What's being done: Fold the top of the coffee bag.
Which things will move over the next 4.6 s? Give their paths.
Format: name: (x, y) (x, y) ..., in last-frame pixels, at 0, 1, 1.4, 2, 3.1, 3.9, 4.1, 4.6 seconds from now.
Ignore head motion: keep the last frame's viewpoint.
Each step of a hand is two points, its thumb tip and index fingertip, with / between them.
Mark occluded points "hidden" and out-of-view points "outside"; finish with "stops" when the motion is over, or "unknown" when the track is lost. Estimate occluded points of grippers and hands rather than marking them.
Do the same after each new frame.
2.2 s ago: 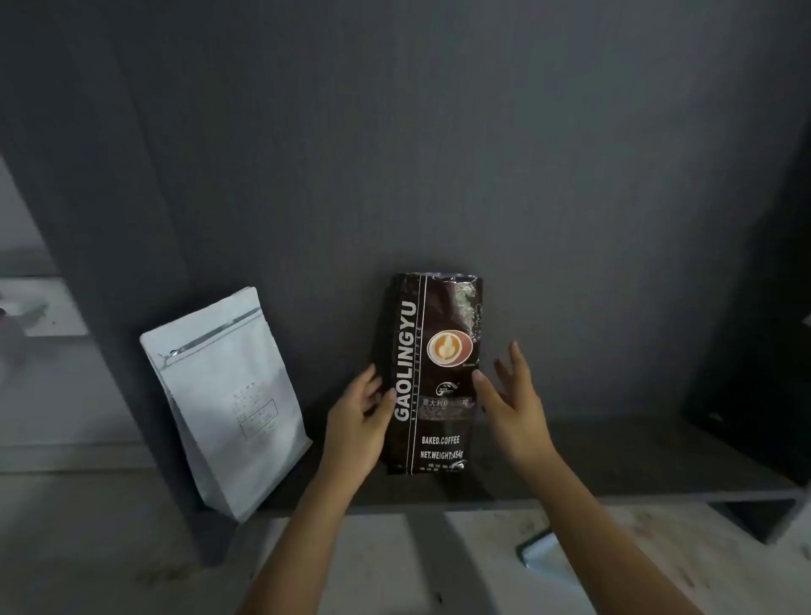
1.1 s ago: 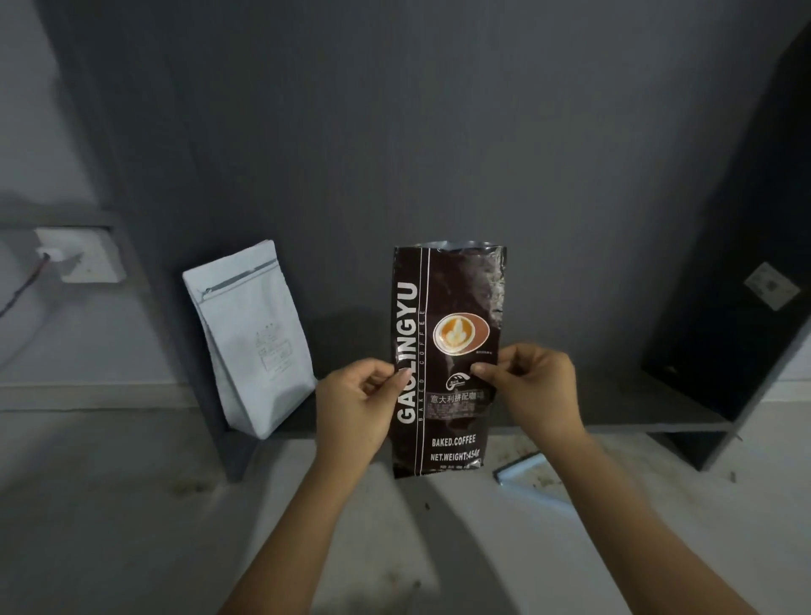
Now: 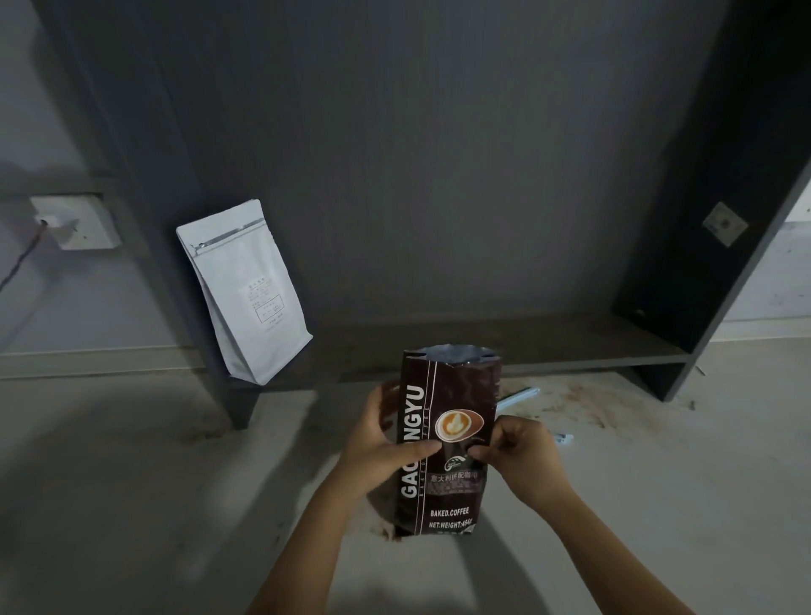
dark brown coffee bag: (447, 441) (446, 442) (453, 443) (451, 462) (453, 472) (451, 493) stops
left hand: (444, 451)/(408, 388) (422, 404)/(427, 401) (428, 391)/(426, 378) (420, 377)/(437, 386) (441, 418)/(432, 409) (441, 425)/(434, 427) (442, 425)/(436, 429) (435, 429)/(430, 434)
right hand: (471, 453)/(502, 455) (462, 403)/(459, 396) (471, 400)/(464, 393) (494, 400)/(480, 395) (470, 412)/(474, 414) (453, 424)/(442, 426) (466, 422)/(454, 430) (494, 422)/(480, 430)

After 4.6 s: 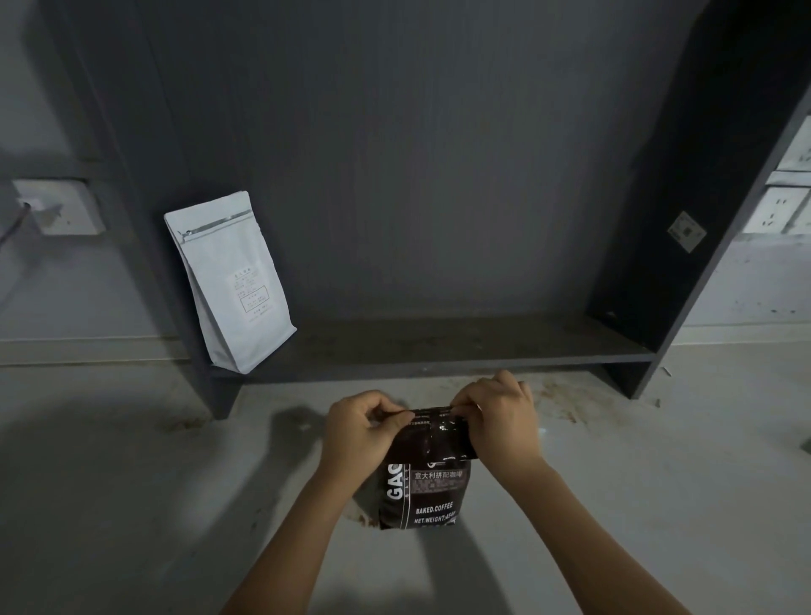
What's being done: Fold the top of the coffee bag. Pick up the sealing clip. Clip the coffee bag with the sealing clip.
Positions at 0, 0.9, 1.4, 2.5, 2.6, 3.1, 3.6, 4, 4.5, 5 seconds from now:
light blue sealing clip: (503, 385) (503, 385) (503, 385) (484, 376) (477, 371) (490, 355) (465, 433) (438, 440) (416, 424) (407, 425)
left hand: (412, 414)/(407, 417) (441, 437)/(429, 431) (439, 431)/(428, 427) (440, 424)/(426, 426) (441, 430)/(427, 429) (435, 433)/(425, 428) (436, 435)/(429, 421) (431, 432)/(425, 423) (434, 430)/(421, 421) (401, 413)/(402, 418)
right hand: (469, 408)/(455, 415) (467, 423)/(466, 423) (476, 394)/(468, 398) (478, 438)/(476, 429) (485, 433)/(482, 424) (513, 377)/(514, 377) (477, 428)/(487, 411) (466, 422)/(488, 393) (441, 427)/(450, 408) (446, 423)/(464, 414)

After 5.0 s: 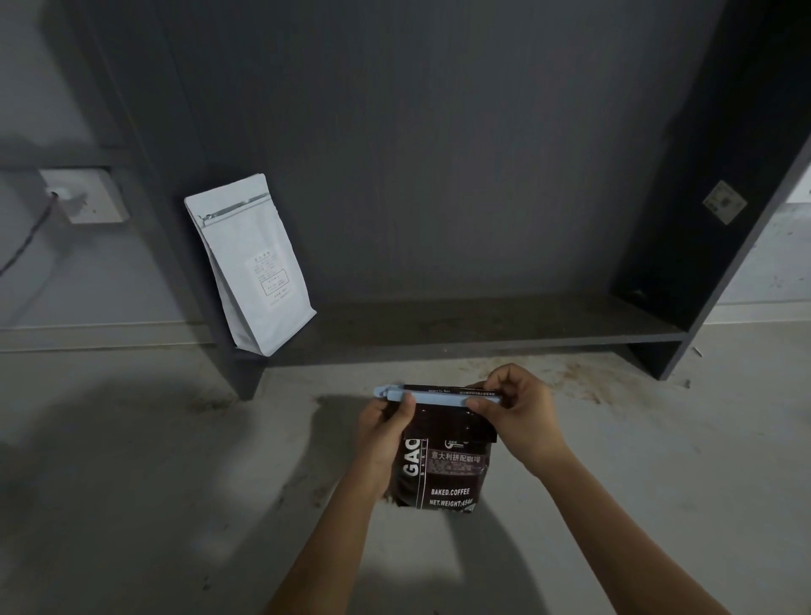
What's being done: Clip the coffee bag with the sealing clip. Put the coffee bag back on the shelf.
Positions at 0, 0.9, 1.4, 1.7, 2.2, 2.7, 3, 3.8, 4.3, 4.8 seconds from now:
dark brown coffee bag: (444, 450) (437, 454) (438, 451) (439, 452) (445, 452) (444, 443) (444, 445) (387, 312) (333, 268) (322, 280)
light blue sealing clip: (438, 397) (424, 399) (429, 399) (430, 399) (440, 402) (438, 389) (437, 390) (370, 252) (302, 225) (295, 243)
left hand: (423, 393)/(423, 399) (411, 395)/(418, 392) (408, 392)/(420, 391) (415, 393)/(419, 389) (415, 401)/(421, 391) (438, 464)/(423, 413) (442, 464)/(427, 428) (365, 296)/(360, 297) (316, 263)/(309, 261) (313, 277)/(304, 273)
right hand: (468, 403)/(486, 395) (427, 387)/(432, 380) (431, 385)/(433, 382) (428, 390)/(433, 384) (471, 450)/(469, 415) (467, 435)/(481, 442) (472, 471)/(473, 449) (368, 375)/(406, 308) (347, 320)/(351, 269) (338, 328)/(339, 285)

